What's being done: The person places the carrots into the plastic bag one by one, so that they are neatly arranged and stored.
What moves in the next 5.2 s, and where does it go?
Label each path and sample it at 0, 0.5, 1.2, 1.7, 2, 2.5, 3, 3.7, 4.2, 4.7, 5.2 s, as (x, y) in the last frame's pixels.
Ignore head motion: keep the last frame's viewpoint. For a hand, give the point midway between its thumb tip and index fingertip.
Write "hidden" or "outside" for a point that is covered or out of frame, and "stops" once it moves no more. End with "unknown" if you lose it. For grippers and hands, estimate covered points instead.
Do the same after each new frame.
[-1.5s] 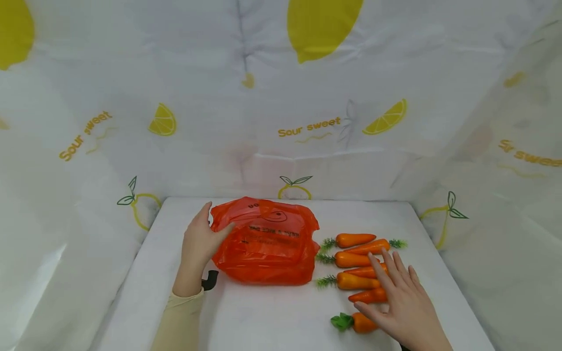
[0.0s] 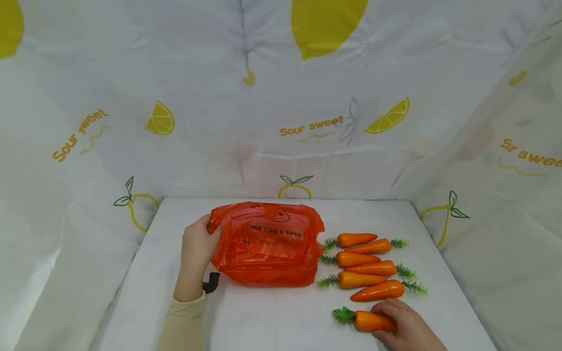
toy carrot with broad leaves: (375, 322) (373, 293) (287, 237) (261, 248) (261, 256) (261, 262) stops
right hand: (376, 327) (377, 297) (295, 240) (269, 253) (271, 260) (273, 268) (271, 270) (263, 257) (288, 247) (340, 250) (364, 269)

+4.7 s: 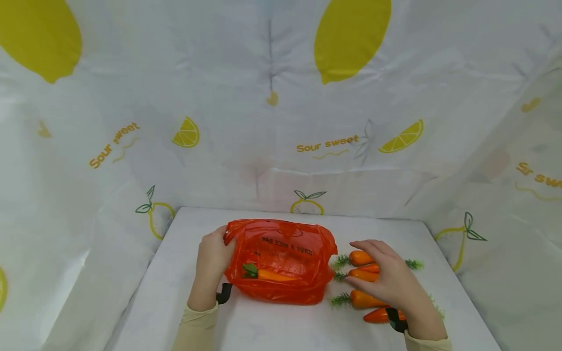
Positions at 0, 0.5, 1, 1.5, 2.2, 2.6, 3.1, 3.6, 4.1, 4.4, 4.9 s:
orange toy carrot: (384, 315) (384, 315) (384, 315) (394, 314) (396, 318) (396, 320) (401, 310) (391, 281) (354, 256) (328, 245) (289, 244)
right hand: (354, 264) (378, 285) (389, 299) (389, 309) (398, 324) (399, 326) (406, 316) (396, 286) (361, 260) (337, 249) (301, 249)

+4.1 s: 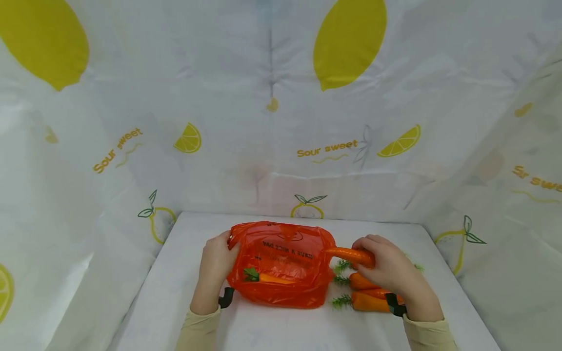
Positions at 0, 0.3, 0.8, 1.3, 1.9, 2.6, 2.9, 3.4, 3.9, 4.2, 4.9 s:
orange toy carrot: (353, 255) (329, 246) (290, 245) (272, 252) (262, 260) (261, 265) (260, 266) (261, 268) (269, 271) stops
right hand: (362, 262) (337, 252) (302, 252) (283, 258) (271, 260) (273, 268) (273, 271) (273, 273) (277, 262) (287, 255) (324, 244)

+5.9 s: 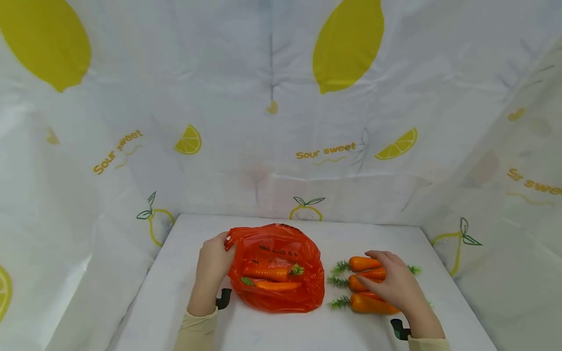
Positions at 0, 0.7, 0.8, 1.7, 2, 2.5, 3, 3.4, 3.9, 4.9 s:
orange toy carrot: (387, 293) (387, 293) (387, 293) (382, 296) (381, 296) (382, 295) (386, 290) (381, 276) (360, 258) (294, 240)
right hand: (368, 269) (381, 292) (383, 294) (382, 304) (382, 304) (385, 303) (390, 294) (385, 283) (364, 264) (300, 247)

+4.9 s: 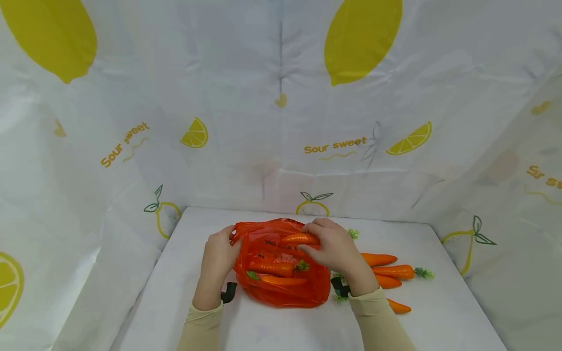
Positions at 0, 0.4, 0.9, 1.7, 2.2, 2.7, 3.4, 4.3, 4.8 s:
orange toy carrot: (302, 239) (276, 245) (268, 250) (261, 255) (260, 258) (261, 259) (260, 261) (272, 258) (272, 258)
right hand: (306, 244) (281, 249) (270, 252) (268, 256) (265, 262) (263, 259) (261, 259) (285, 240) (327, 234)

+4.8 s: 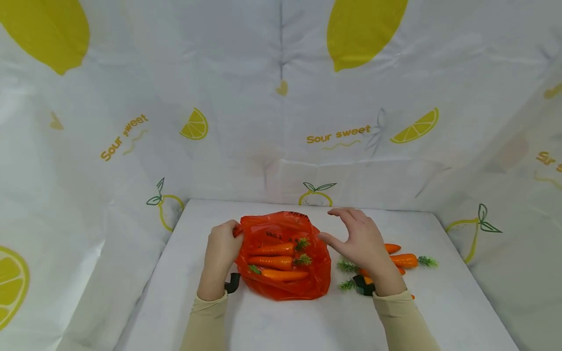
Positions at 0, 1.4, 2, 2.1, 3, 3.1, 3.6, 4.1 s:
yellow-orange toy carrot: (381, 291) (381, 291) (381, 291) (377, 288) (377, 291) (377, 290) (381, 280) (363, 258)
right hand: (331, 226) (384, 263) (379, 277) (377, 281) (375, 295) (375, 295) (379, 284) (361, 260)

